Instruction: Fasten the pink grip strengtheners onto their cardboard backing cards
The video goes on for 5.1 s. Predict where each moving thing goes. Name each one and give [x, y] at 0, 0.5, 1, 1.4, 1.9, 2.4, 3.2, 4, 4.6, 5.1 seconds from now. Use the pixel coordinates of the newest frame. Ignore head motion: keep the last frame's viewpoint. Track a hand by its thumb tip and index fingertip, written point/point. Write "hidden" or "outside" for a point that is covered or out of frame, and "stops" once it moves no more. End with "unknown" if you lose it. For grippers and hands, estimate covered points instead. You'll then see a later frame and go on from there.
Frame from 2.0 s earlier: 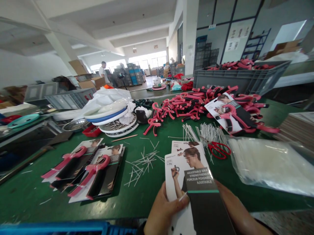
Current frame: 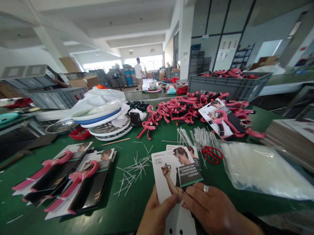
printed cardboard backing card: [179, 191] [166, 181] [166, 182] [166, 185] [172, 185] [172, 182] [174, 184] [170, 181] [172, 178] [177, 172]
white zip tie: [179, 181] hidden hidden hidden [176, 184] [177, 182] [181, 178] [175, 176] [183, 179] [186, 173]
white zip tie: hidden hidden hidden [179, 136] [197, 167] [212, 201] [204, 190] [188, 187] [178, 194] [186, 190]
left hand: [177, 194]/[168, 174] [159, 175]/[154, 164] [157, 182]/[155, 167] [154, 202]/[154, 180] [167, 195]/[162, 180] [167, 191]/[161, 182] [169, 203]/[173, 197] [166, 199]/[165, 195] [164, 194]/[165, 199] [173, 188]/[174, 190]
right hand: [193, 203]/[182, 197] [186, 143]/[186, 144] unknown

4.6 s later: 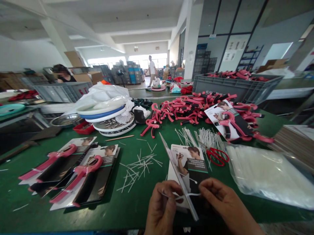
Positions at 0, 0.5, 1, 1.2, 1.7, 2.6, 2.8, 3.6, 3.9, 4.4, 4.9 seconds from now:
printed cardboard backing card: [180, 178] [186, 173] [188, 175] [189, 173] [188, 173] [173, 173] [175, 173] [175, 168] [172, 166] [186, 170] [183, 171]
pink grip strengthener: [152, 126] [152, 126] [152, 126] [152, 126] [152, 126] [152, 126] [152, 126] [148, 125] [148, 125] [181, 132] [185, 153]
white zip tie: [192, 180] [196, 175] hidden hidden hidden hidden hidden hidden hidden hidden hidden
white zip tie: [185, 196] [196, 192] [190, 184] [200, 187] [200, 181] [161, 192] [162, 186] [165, 171] [168, 174] [180, 178] [181, 178]
left hand: [172, 195]/[172, 199] [182, 189]/[183, 192] [192, 188]/[195, 193] [200, 193]/[201, 194] [198, 186]/[192, 189] [166, 197]/[157, 188] [169, 194]/[158, 181] [172, 186]/[167, 166] [173, 191]/[172, 168] [172, 192]/[171, 171] [173, 190]/[171, 172]
right hand: [199, 185]/[199, 193] [205, 208]/[203, 190] [209, 200]/[204, 188] [209, 197]/[204, 186] [206, 197]/[200, 187] [167, 194]/[163, 198] [165, 189]/[161, 195] [151, 129]/[149, 125] [148, 134]/[147, 131] [181, 124]/[182, 120] [186, 160]/[184, 154]

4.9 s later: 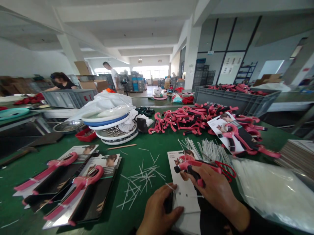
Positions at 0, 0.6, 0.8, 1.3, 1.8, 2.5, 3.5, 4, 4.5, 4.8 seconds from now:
printed cardboard backing card: [189, 187] [192, 190] [195, 191] [193, 193] [192, 194] [191, 193] [192, 194] [190, 196] stops
pink grip strengthener: [191, 167] [188, 175] [187, 176] [185, 178] [187, 179] [187, 179] [189, 181] [184, 183] [186, 186] [188, 187]
white zip tie: [186, 195] hidden hidden hidden hidden hidden hidden hidden [199, 219] [201, 221]
left hand: [179, 210]/[176, 187] [180, 175]/[182, 168] [178, 175]/[180, 172] [183, 165]/[182, 161] [188, 169]/[191, 171] [185, 171]/[192, 173] [188, 172]/[190, 174] [185, 191]/[182, 179] [188, 191]/[182, 181] [191, 187]/[183, 182]
right hand: [192, 175]/[190, 168] [196, 201]/[194, 184] [203, 187]/[196, 182] [190, 179]/[188, 182] [191, 175]/[191, 180] [190, 174]/[191, 182] [190, 175]/[188, 177] [188, 180]/[184, 181] [193, 199]/[192, 206] [196, 200]/[194, 209]

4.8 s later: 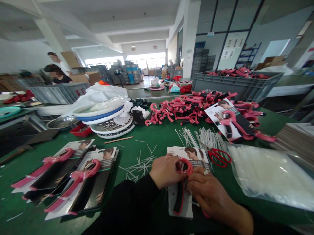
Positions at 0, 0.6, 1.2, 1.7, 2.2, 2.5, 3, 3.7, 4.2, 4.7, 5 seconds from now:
white zip tie: [195, 204] [196, 203] [167, 190] [171, 188] [177, 189] [183, 190] [180, 188] [187, 197] stops
left hand: [187, 174]/[179, 170] [186, 174]/[183, 171] [169, 168]/[169, 168] [169, 189]/[172, 190] [173, 191]/[176, 187] [173, 193]/[181, 189] [170, 193]/[178, 187] [175, 199]/[183, 195] [178, 199]/[184, 194] [180, 198]/[188, 196] [188, 202]/[189, 197]
right hand: [191, 186]/[189, 194] [195, 184]/[192, 191] [205, 207]/[189, 202] [196, 206]/[193, 208] [189, 195]/[184, 194] [189, 193]/[186, 189] [189, 199]/[188, 184] [194, 199]/[193, 199] [191, 197]/[190, 198] [192, 198]/[186, 200] [188, 199]/[188, 202]

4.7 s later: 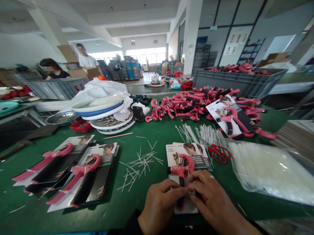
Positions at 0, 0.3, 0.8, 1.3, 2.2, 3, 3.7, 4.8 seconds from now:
printed cardboard backing card: [188, 179] [188, 178] [189, 180] [189, 180] [183, 171] [196, 174] [198, 174] [198, 178]
pink grip strengthener: [183, 172] [183, 171] [183, 171] [185, 170] [178, 157] [194, 166] [196, 166] [196, 170]
white zip tie: [189, 192] [190, 192] [195, 193] [185, 181] [172, 165] hidden hidden [186, 180]
left hand: [181, 192]/[189, 190] [189, 196]/[190, 191] [193, 199]/[196, 198] [187, 200]/[191, 190] [166, 170]/[169, 164] [190, 186]/[191, 176] [184, 181]/[188, 176] [188, 186]/[187, 177]
right hand: [192, 192]/[187, 194] [189, 193]/[188, 196] [200, 195]/[198, 203] [204, 200]/[197, 197] [180, 170]/[177, 171] [195, 186]/[194, 190] [198, 196]/[198, 197] [194, 197]/[194, 206]

